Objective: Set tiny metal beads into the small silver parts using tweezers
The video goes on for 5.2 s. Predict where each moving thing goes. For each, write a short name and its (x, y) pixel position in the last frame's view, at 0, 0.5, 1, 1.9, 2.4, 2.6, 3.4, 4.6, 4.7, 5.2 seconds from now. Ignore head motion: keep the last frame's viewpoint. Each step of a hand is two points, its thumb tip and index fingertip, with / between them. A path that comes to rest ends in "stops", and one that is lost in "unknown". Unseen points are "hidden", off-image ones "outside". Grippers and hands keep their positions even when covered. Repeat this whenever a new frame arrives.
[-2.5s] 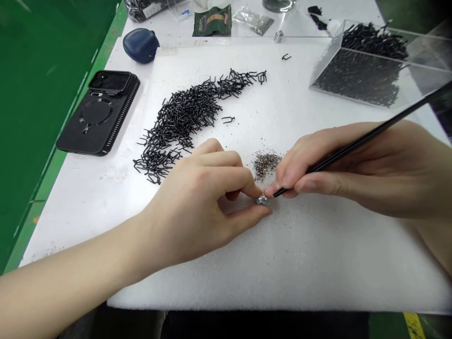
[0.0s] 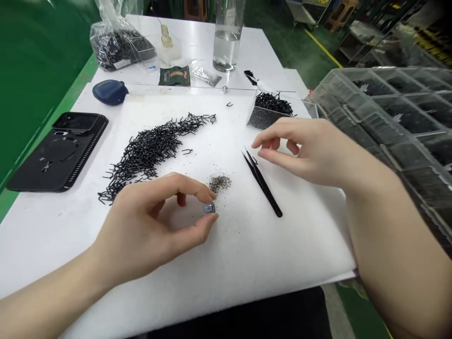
small silver metal block: (209, 208) (210, 202) (205, 192) (206, 192) (207, 197) (207, 203) (205, 201) (210, 221) (213, 230) (216, 228)
small black U-shaped clip: (258, 151) (240, 165) (198, 197) (202, 193) (208, 199) (208, 205) (209, 205) (232, 172) (233, 173) (227, 177)
left hand: (206, 217)/(210, 207) (213, 214)/(216, 193) (210, 205)/(208, 186) (214, 204)/(209, 184) (212, 210)/(206, 190) (212, 216)/(206, 195) (213, 213)/(205, 196) (227, 230)/(230, 224) (231, 239)/(233, 241) (221, 230)/(223, 227)
right hand: (260, 159)/(250, 157) (247, 161)/(250, 155) (224, 199)/(210, 205) (226, 194)/(214, 161) (232, 196)/(223, 195) (232, 198)/(220, 202) (226, 201)/(221, 215) (237, 167)/(251, 169) (237, 168)/(249, 171) (235, 178)/(242, 178)

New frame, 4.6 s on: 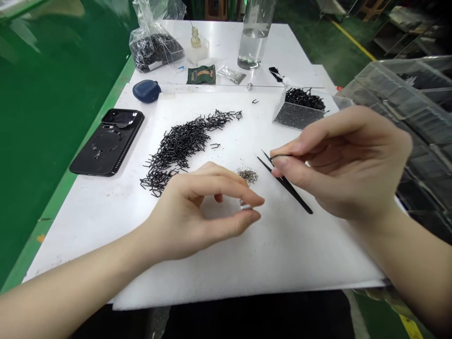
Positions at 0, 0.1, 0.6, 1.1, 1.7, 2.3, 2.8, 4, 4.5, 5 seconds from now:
black tweezers: (288, 186) (288, 186) (288, 186) (288, 186) (288, 186) (288, 186) (302, 180) (298, 134) (295, 139) (283, 146)
small silver metal block: (246, 205) (246, 215) (247, 214) (249, 213) (249, 213) (249, 213) (246, 208) (245, 203) stops
small black U-shaped clip: (277, 156) (276, 157) (268, 163) (268, 163) (285, 139) hidden hidden hidden hidden hidden
left hand: (263, 214)/(267, 208) (265, 224)/(268, 225) (251, 217)/(254, 213) (241, 204)/(256, 165) (241, 203)/(261, 142) (244, 220)/(270, 205) (238, 207)/(251, 201) (241, 204)/(247, 201) (243, 203)/(246, 200) (241, 199)/(244, 197)
right hand: (273, 156)/(295, 155) (273, 157)/(292, 157) (269, 167)/(282, 164) (267, 170)/(282, 166) (287, 141)/(316, 118) (366, 72)/(356, 74) (282, 184)/(272, 162) (264, 167)/(263, 163) (261, 170)/(262, 166) (268, 180)/(267, 175)

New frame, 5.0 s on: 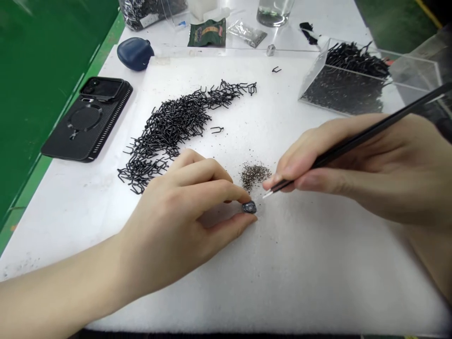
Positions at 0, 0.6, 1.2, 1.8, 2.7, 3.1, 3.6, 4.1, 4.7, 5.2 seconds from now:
black tweezers: (360, 137) (332, 168) (325, 168) (326, 173) (326, 164) (329, 164) (326, 167) (327, 164) (324, 166) (323, 165)
left hand: (244, 207)/(249, 204) (248, 212)/(249, 205) (246, 212)/(247, 208) (246, 211)/(242, 214) (246, 212)/(240, 214) stops
right hand: (286, 186)/(288, 180) (278, 211)/(270, 206) (276, 211)/(268, 202) (282, 216)/(268, 205) (279, 205)/(271, 199) (278, 205)/(268, 200) (277, 205)/(270, 200) (275, 204)/(268, 201) (275, 204)/(272, 201) (276, 201)/(271, 199)

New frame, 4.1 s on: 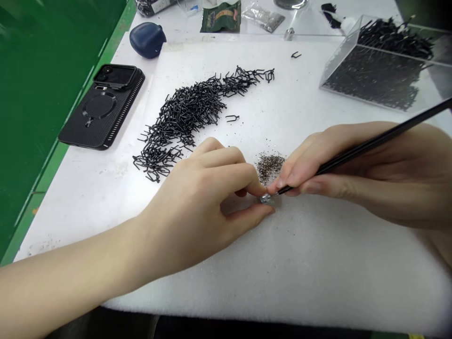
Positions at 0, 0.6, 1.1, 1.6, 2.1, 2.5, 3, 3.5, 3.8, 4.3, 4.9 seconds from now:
black tweezers: (367, 146) (363, 149) (362, 147) (388, 126) (431, 101) (426, 108) (408, 117) (374, 147) (366, 153) stops
left hand: (262, 201)/(255, 203) (262, 201)/(255, 203) (264, 202)/(255, 203) (263, 200)/(259, 203) (264, 211)/(264, 192) (258, 202)/(274, 199) (261, 203)/(265, 200) (261, 208)/(261, 203) stops
right hand: (296, 193)/(292, 188) (296, 193)/(295, 189) (297, 190)/(294, 187) (315, 160)/(319, 151) (308, 160)/(309, 151) (308, 163)/(308, 159) (312, 175)/(317, 167) (298, 200)/(296, 194) stops

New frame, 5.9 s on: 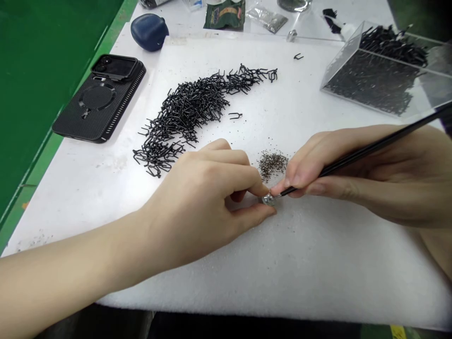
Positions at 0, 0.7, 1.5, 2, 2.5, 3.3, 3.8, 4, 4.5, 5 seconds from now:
black tweezers: (367, 150) (368, 150) (365, 151) (366, 149) (364, 151) (362, 152) (359, 153) (360, 152) (400, 133) (353, 182)
left hand: (263, 205)/(259, 207) (265, 205)/(259, 207) (264, 207)/(260, 204) (264, 206)/(261, 203) (264, 206)/(260, 203) (265, 208)/(262, 205) (266, 209)/(261, 206) (265, 208)/(261, 206) (265, 204)/(267, 200) (263, 201)/(270, 195)
right hand: (301, 194)/(299, 191) (301, 194)/(301, 191) (303, 194)/(302, 191) (300, 193)/(300, 188) (295, 193)/(296, 190) (299, 193)/(300, 190) (295, 192)/(294, 189) (295, 193)/(294, 188) (321, 163)/(330, 155) (344, 149)/(314, 153)

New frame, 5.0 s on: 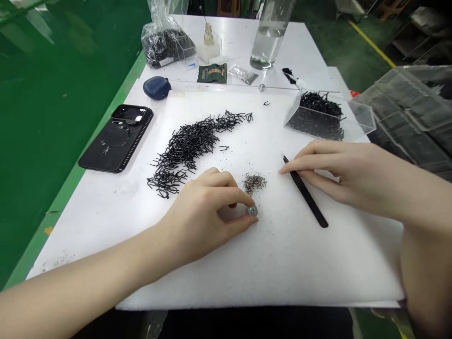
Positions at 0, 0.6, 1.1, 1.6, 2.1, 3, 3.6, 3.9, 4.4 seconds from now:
small silver metal block: (252, 211) (249, 204) (249, 188) (249, 178) stops
small black U-shaped clip: (224, 148) (219, 148) (249, 123) (270, 162) (265, 173) (263, 176) stops
left hand: (249, 212)/(253, 207) (247, 212)/(252, 203) (251, 199)/(259, 181) (261, 189)/(258, 167) (256, 183)/(255, 166) stops
right hand: (300, 171)/(282, 174) (230, 145)/(219, 152) (249, 132)/(233, 131) (278, 167)/(275, 160) (262, 178)/(273, 171) (260, 184)/(278, 172) (260, 182)/(277, 170) (261, 184)/(276, 172) (263, 182)/(274, 178)

